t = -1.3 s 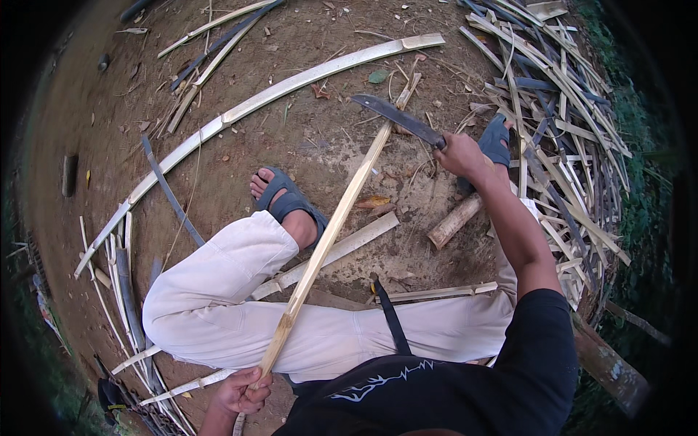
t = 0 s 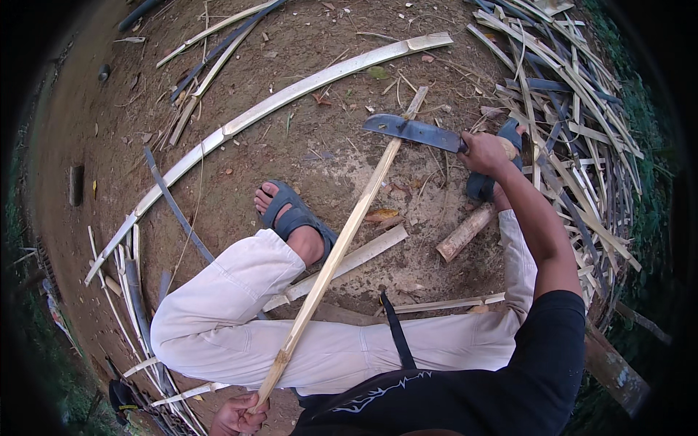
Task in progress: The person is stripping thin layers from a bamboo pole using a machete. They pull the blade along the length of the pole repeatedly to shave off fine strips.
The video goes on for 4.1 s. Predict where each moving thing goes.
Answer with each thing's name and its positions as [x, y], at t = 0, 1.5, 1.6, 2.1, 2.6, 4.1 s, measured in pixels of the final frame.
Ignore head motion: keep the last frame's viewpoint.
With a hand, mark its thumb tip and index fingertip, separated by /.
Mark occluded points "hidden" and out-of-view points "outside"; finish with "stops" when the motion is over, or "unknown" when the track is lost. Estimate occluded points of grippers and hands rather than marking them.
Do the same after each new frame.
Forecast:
machete with wooden handle: [428, 134] [395, 154] [381, 180] [417, 143] [418, 136] [431, 128]
bamboo slat with one dark side: [349, 231] [351, 234] [350, 236] [352, 237] [350, 244] [344, 246]
left hand: [248, 393]/[256, 407] [281, 404]/[286, 414] [279, 403]/[286, 414] [284, 399]/[290, 412] [284, 395]/[290, 410] [272, 395]/[275, 412]
right hand: [459, 151]/[466, 143] [437, 169]/[446, 166] [431, 182]/[438, 176] [440, 184]/[448, 177] [445, 169]/[453, 164] [456, 154]/[461, 151]

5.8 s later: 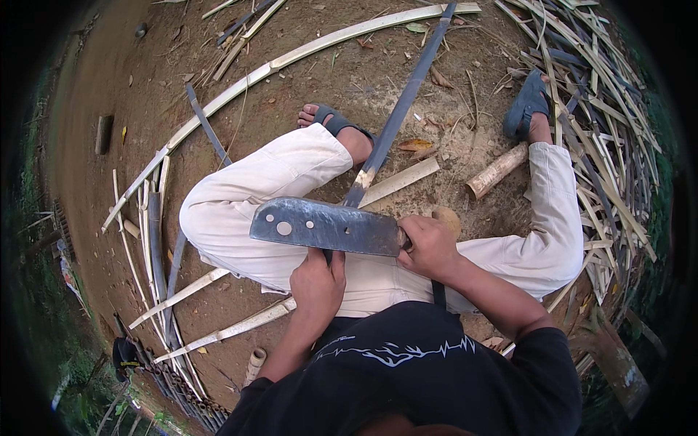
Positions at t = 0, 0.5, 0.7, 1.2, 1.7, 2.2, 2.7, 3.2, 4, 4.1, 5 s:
machete with wooden handle: [345, 230] [374, 196] [370, 194] [391, 164] [452, 85] [423, 136] [421, 124] [416, 142] [440, 83] [435, 90] [464, 61]
bamboo slat with one dark side: [380, 153] [389, 143] [388, 139] [393, 132] [383, 168] [384, 174] [389, 163] [386, 173] [396, 148] [393, 152] [391, 144]
left hand: [339, 251]/[323, 251] [352, 239]/[343, 242] [355, 234]/[343, 244] [349, 258]/[338, 269] [324, 296]/[315, 302] [321, 304]/[306, 308] [329, 302]/[313, 308] [334, 294]/[320, 302] [325, 292]/[312, 299] [326, 292]/[312, 300] [308, 302]/[294, 303]
right hand: [400, 248]/[404, 230] [428, 214]/[433, 202] [427, 211]/[434, 200] [443, 176]/[451, 167] [466, 132]/[475, 126] [451, 183]/[458, 173] [458, 158]/[466, 150] [459, 154]/[465, 145] [464, 110]/[472, 107] [462, 115]/[469, 110] [479, 90]/[485, 90]

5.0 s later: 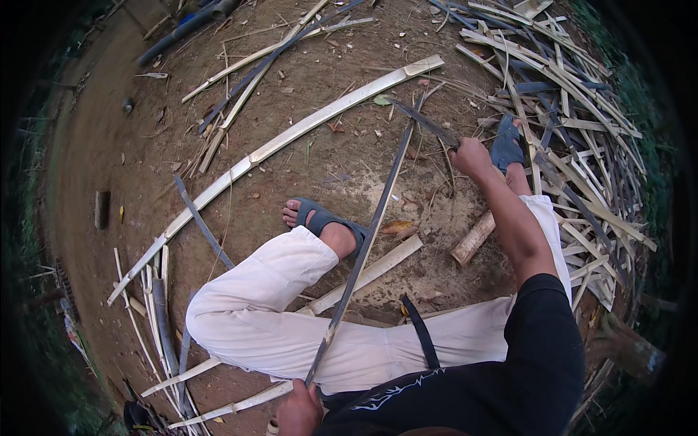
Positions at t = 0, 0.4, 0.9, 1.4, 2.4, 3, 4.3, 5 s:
machete with wooden handle: [433, 128] [422, 126] [406, 120] [425, 165] [386, 267] [406, 197] [449, 136] [399, 207]
bamboo slat with one dark side: [371, 235] [368, 232] [369, 232] [372, 253] [372, 259] [370, 272] [371, 256] [363, 275]
left hand: [313, 388]/[300, 389] [305, 390]/[293, 389] [306, 385]/[292, 384] [323, 390]/[303, 386] [330, 365]/[326, 373] [332, 372]/[328, 387] [314, 377]/[310, 400] [312, 381]/[311, 402]
right hand: [452, 155]/[458, 153] [443, 149]/[449, 147] [424, 142]/[435, 143] [391, 185]/[402, 191] [428, 286]/[435, 277] [444, 218]/[447, 211] [464, 162]/[469, 160] [433, 217]/[437, 213]

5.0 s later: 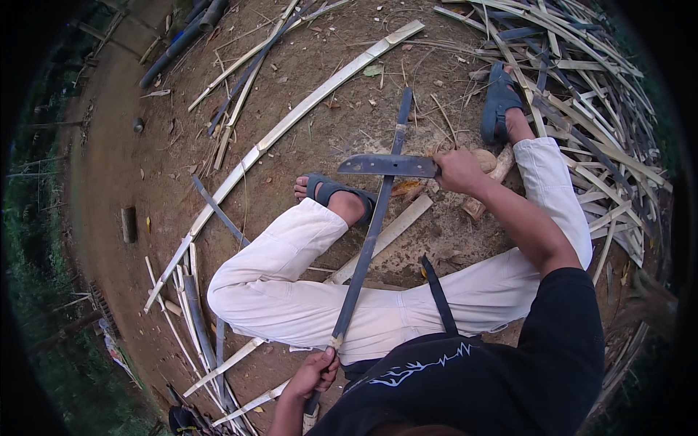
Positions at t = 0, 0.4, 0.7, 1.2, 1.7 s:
machete with wooden handle: [404, 166] [415, 161] [446, 116] [425, 100] [416, 119]
right hand: [439, 172]/[443, 168] [451, 168]/[452, 163] [462, 138]/[470, 137] [431, 108]/[447, 123] [429, 126]/[452, 136]

